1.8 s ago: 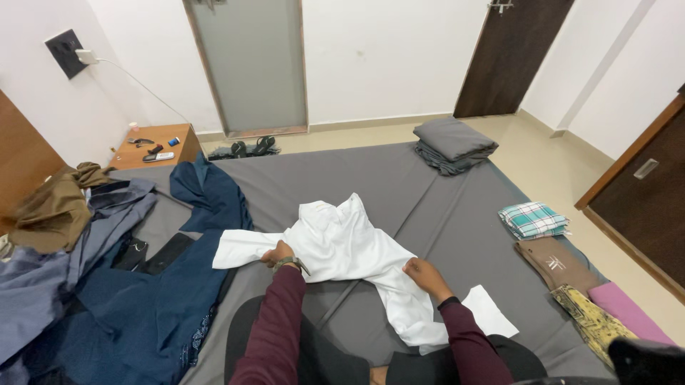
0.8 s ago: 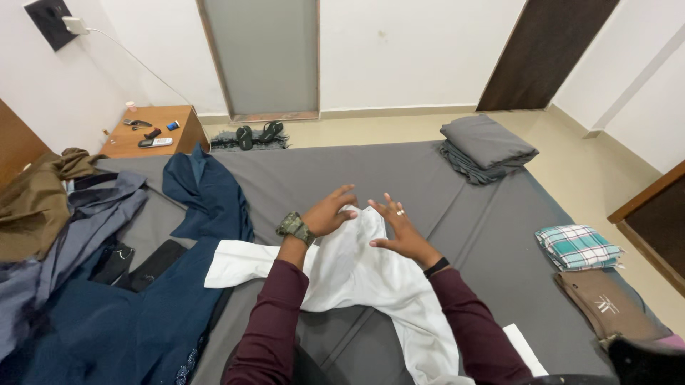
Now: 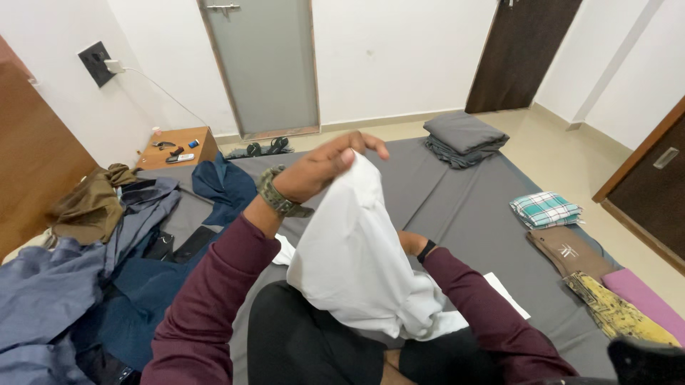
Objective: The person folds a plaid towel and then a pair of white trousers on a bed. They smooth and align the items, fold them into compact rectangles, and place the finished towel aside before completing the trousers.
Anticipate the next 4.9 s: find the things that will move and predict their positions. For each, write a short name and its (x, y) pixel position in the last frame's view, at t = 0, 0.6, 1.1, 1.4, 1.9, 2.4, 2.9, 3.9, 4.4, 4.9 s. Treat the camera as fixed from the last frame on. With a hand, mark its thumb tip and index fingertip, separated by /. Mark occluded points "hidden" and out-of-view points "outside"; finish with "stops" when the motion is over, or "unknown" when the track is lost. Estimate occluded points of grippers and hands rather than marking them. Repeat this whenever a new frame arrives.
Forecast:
white trousers: (353, 267) (366, 242) (437, 31) (414, 183) (380, 235) (377, 236) (382, 234) (380, 235) (379, 227) (380, 234)
left hand: (350, 151)/(351, 165) (383, 117)/(378, 106) unknown
right hand: (372, 249)/(362, 235) (383, 218)/(377, 216) outside (508, 171)/(493, 166) (421, 261)/(436, 244) (440, 275)/(423, 259) (421, 289)/(420, 284) (405, 288)/(399, 281) (403, 266)/(400, 262) (405, 263)/(416, 264)

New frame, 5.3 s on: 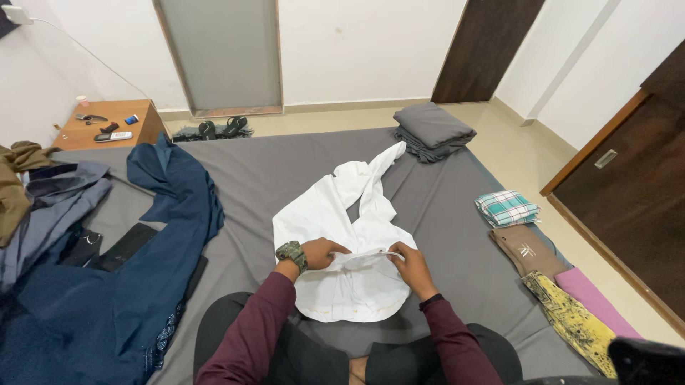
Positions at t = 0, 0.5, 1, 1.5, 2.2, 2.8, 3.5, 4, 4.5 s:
white trousers: (346, 230) (346, 230) (347, 230) (346, 229) (345, 231) (347, 233) (348, 229) (350, 226) (360, 170)
left hand: (329, 258)/(348, 253) (369, 269)/(367, 260) (350, 273)/(357, 263) (358, 265)/(362, 262) (355, 273)/(375, 262) (354, 277)/(375, 261) (337, 267)/(345, 257) (291, 219)/(298, 211) (275, 98)/(278, 104)
right hand: (389, 256)/(391, 254) (382, 264)/(383, 258) (377, 266)/(381, 263) (376, 259)/(383, 259) (381, 261)/(382, 258) (380, 261)/(387, 260) (395, 247)/(396, 243) (417, 250)/(413, 244) (479, 118)/(473, 115)

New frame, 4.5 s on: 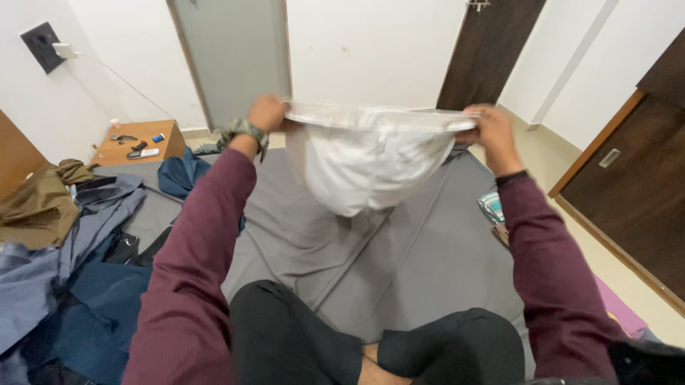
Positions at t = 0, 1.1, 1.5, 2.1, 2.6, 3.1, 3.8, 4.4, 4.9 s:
white trousers: (366, 166) (380, 29) (372, 122) (357, 209) (350, 222) (338, 244) (333, 247) (284, 246) (258, 231)
left hand: (290, 105)/(293, 111) (311, 33)/(313, 38) (294, 153)/(297, 145) (335, 286)/(344, 254) (314, 268)/(311, 268) (375, 292)/(356, 286) (337, 288)/(335, 281) (206, 218)/(203, 215) (178, 222)/(160, 199)
right hand: (471, 116)/(466, 113) outside (478, 163)/(474, 154) (404, 291)/(403, 259) (393, 296)/(381, 285) (397, 254)/(401, 256) (410, 286)/(414, 287) (401, 223)/(405, 222) (506, 214)/(503, 207)

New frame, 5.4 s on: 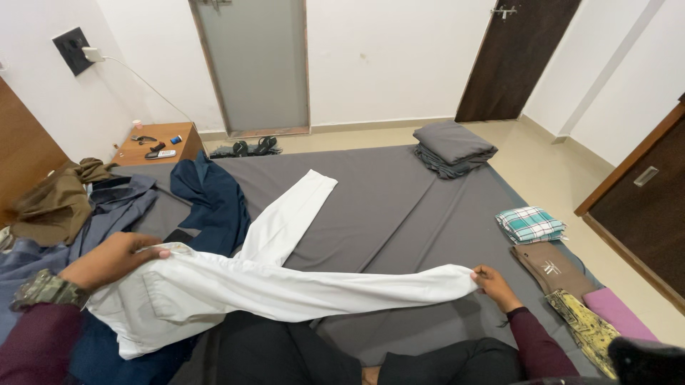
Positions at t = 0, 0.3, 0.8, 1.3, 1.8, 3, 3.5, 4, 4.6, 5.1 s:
white trousers: (252, 282) (284, 178) (379, 67) (338, 233) (344, 236) (345, 233) (351, 230) (347, 232) (346, 233) (351, 228)
left hand: (166, 251)/(162, 243) (229, 102)/(223, 104) (274, 21)/(267, 20) (302, 236)/(290, 245) (310, 236)/(306, 236) (335, 247)/(333, 234) (342, 237)/(341, 229) (356, 286)/(357, 273) (359, 291)/(350, 285) (355, 249)/(356, 246)
right hand: (465, 267)/(464, 270) (522, 171)/(525, 167) outside (522, 281)/(527, 280) (510, 277)/(517, 281) (535, 280)/(537, 282) (528, 297)/(536, 306) (537, 308)/(548, 296) (557, 319)/(556, 317) (534, 288)/(550, 300)

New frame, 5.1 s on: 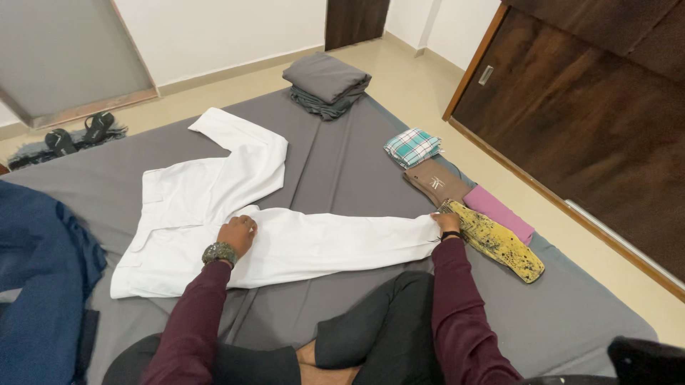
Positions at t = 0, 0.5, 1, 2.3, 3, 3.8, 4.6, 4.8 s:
left hand: (254, 233)/(254, 229) (254, 226)/(254, 222) (245, 214)/(242, 213) (248, 204)/(246, 206) (315, 259)/(308, 236) (311, 260)/(305, 238) (305, 268)/(311, 252) (289, 249)/(286, 231)
right hand: (427, 207)/(441, 212) (440, 194)/(437, 197) (437, 212)/(437, 197) (446, 203)/(447, 205) (371, 250)/(360, 230) (452, 242)/(449, 241) (300, 250)/(300, 229) (308, 257)/(307, 235)

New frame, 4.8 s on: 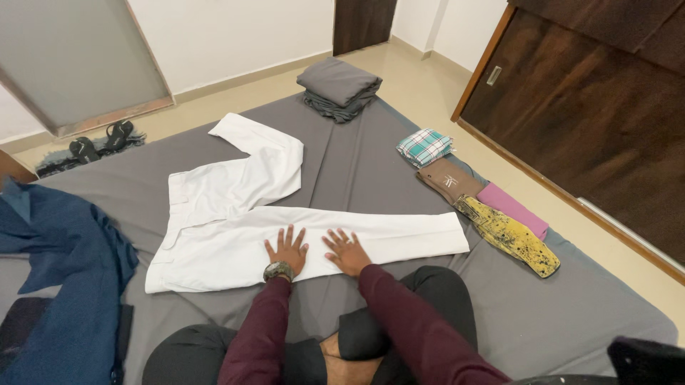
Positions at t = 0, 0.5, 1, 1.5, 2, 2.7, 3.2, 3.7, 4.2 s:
white trousers: (253, 211) (253, 211) (253, 211) (253, 211) (253, 211) (253, 211) (247, 220) (266, 215) (279, 217)
left hand: (306, 247)/(302, 230) (313, 242)/(294, 226) (364, 270)/(360, 252) (234, 276)/(217, 258) (225, 273)/(207, 265) (257, 262)/(234, 230) (256, 266)/(236, 233) (260, 260)/(238, 228) (253, 262)/(234, 232)
right hand: (326, 255)/(324, 234) (435, 235)/(433, 214) (434, 233)/(436, 212) (320, 244)/(323, 221) (335, 244)/(338, 223) (300, 158)/(302, 135) (285, 148)/(287, 141) (361, 134)/(365, 128) (424, 204)/(427, 211)

